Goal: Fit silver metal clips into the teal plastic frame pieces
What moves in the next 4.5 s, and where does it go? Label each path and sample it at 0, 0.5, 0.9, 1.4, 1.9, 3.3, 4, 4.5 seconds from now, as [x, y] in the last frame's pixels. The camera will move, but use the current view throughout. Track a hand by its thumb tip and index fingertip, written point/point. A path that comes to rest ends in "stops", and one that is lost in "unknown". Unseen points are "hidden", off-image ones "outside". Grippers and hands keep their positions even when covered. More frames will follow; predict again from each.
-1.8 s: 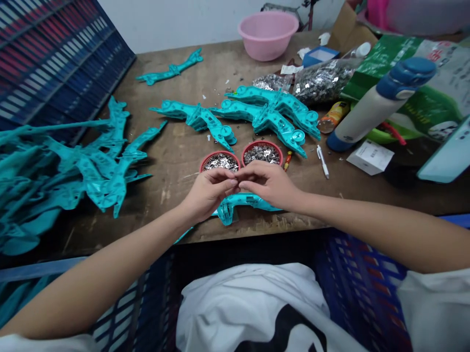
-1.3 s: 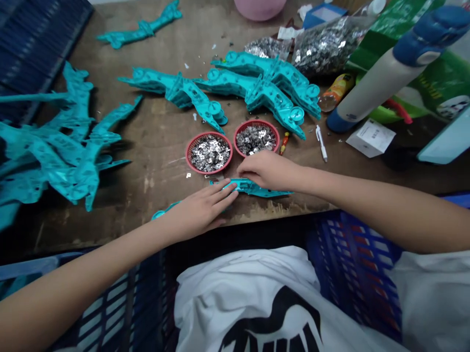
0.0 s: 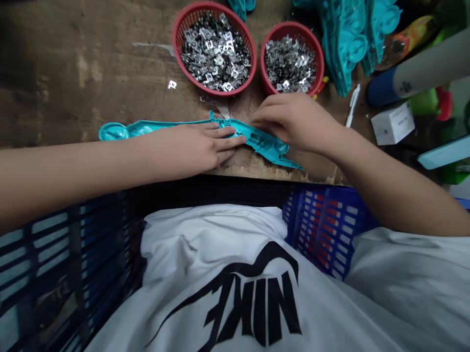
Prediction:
small red and yellow screwdriver: [318, 92] [318, 92] [318, 92] [318, 92] [318, 92] [318, 92] [318, 92] [303, 102]
left hand: [214, 158]/[240, 163] [213, 157]/[236, 163] [213, 160]/[236, 163] [211, 158]/[234, 161] [210, 155]/[233, 162] [207, 157]/[225, 162] [210, 157]/[224, 160] [216, 157]/[228, 161]
right hand: [255, 129]/[247, 130] [260, 133]/[256, 139] [283, 86]/[279, 82] [287, 89]/[283, 93] [284, 89]/[280, 90] [252, 129]/[251, 133] [247, 139]/[248, 140] [285, 112]/[284, 110]

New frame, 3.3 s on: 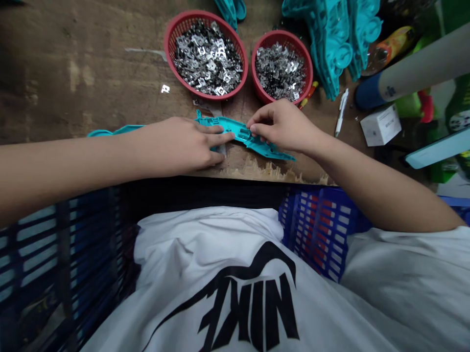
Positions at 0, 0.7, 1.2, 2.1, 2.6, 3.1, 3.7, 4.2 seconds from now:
teal plastic frame piece: [211, 126] [213, 125] [213, 127] [223, 129] [228, 136] [229, 137] [228, 137] [220, 133]
small red and yellow screwdriver: [306, 98] [306, 98] [292, 108] [267, 125] hidden hidden hidden hidden
left hand: [201, 159]/[220, 164] [204, 159]/[219, 163] [211, 159]/[223, 163] [222, 144]/[221, 126] [217, 153]/[236, 141] [218, 152]/[237, 141] [216, 154]/[237, 141] [218, 145]/[230, 122]
right hand: [246, 131]/[245, 135] [241, 141]/[242, 142] [278, 115]/[276, 112] [259, 135]/[267, 132] [246, 138]/[243, 139] [248, 135]/[238, 135] [248, 137]/[240, 139] [250, 133]/[239, 133]

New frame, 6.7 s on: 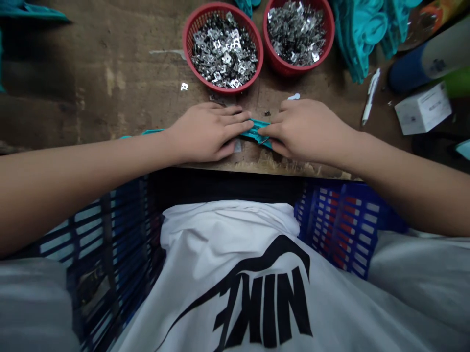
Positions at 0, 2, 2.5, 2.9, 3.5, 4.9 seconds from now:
teal plastic frame piece: [248, 129] [217, 135] [217, 135] hidden hidden hidden
teal plastic frame piece: hidden hidden hidden [225, 131] [229, 121] hidden
small red and yellow screwdriver: hidden [287, 126] [290, 118] [292, 111] [297, 100] [297, 100]
right hand: [263, 143]/[262, 136] [277, 94]/[294, 122] [273, 147]/[283, 142] [265, 145]/[265, 123] [302, 44]/[294, 27] [296, 43]/[293, 42]

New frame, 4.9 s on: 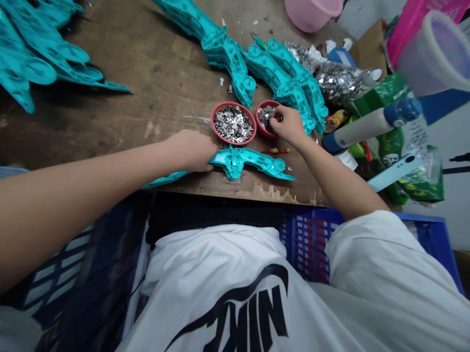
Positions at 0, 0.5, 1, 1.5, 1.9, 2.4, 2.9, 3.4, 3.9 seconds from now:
small silver metal clip: hidden hidden hidden hidden hidden [223, 123] [235, 121] [235, 131] [232, 138]
right hand: [272, 122]/[271, 121] [288, 116]/[288, 116] [282, 118]/[280, 116] [270, 144]/[268, 147] [267, 155]/[269, 149] [267, 146]/[261, 146] [263, 152]/[261, 152] [258, 158]/[261, 159] [262, 158]/[260, 159]

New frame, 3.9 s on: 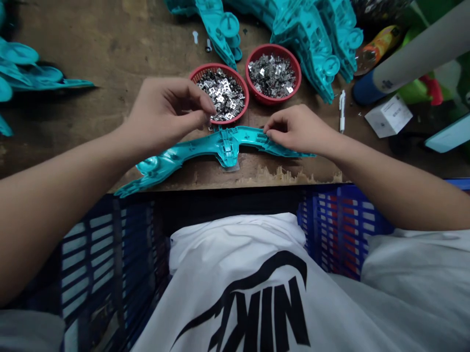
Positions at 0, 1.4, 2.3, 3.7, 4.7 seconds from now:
teal plastic frame piece: [228, 145] [253, 139] [232, 141] [228, 144] [231, 146]
small red and yellow screwdriver: [281, 121] [281, 121] hidden [276, 121] [266, 141]
left hand: [215, 118]/[207, 113] [258, 177]/[249, 178] [225, 171]/[242, 162] [225, 174]/[232, 165] [231, 169]/[247, 136]
right hand: [263, 135]/[261, 136] [245, 170]/[228, 175] [256, 136]/[251, 141] [284, 126]/[275, 122] [277, 145]/[272, 145]

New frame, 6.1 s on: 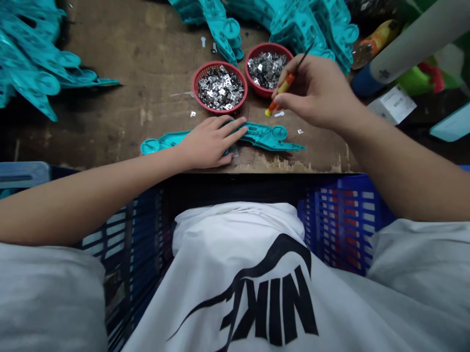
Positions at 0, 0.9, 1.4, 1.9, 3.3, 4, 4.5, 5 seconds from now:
teal plastic frame piece: [234, 131] [233, 133] [233, 134] [234, 133] [236, 133] [221, 141] [221, 139] [192, 147]
teal plastic frame piece: hidden hidden hidden hidden hidden [16, 59] outside [225, 103]
left hand: [231, 155]/[247, 130] [232, 155]/[250, 129] [234, 157]/[252, 127] [232, 157]/[250, 129] [235, 155]/[245, 126] [40, 50]/outside outside [247, 211]/[238, 151]
right hand: [276, 98]/[271, 86] [265, 132]/[257, 131] [265, 137]/[255, 133] [268, 140]/[258, 139] [262, 130]/[249, 126] [263, 143]/[250, 124] [264, 148]/[250, 133] unknown

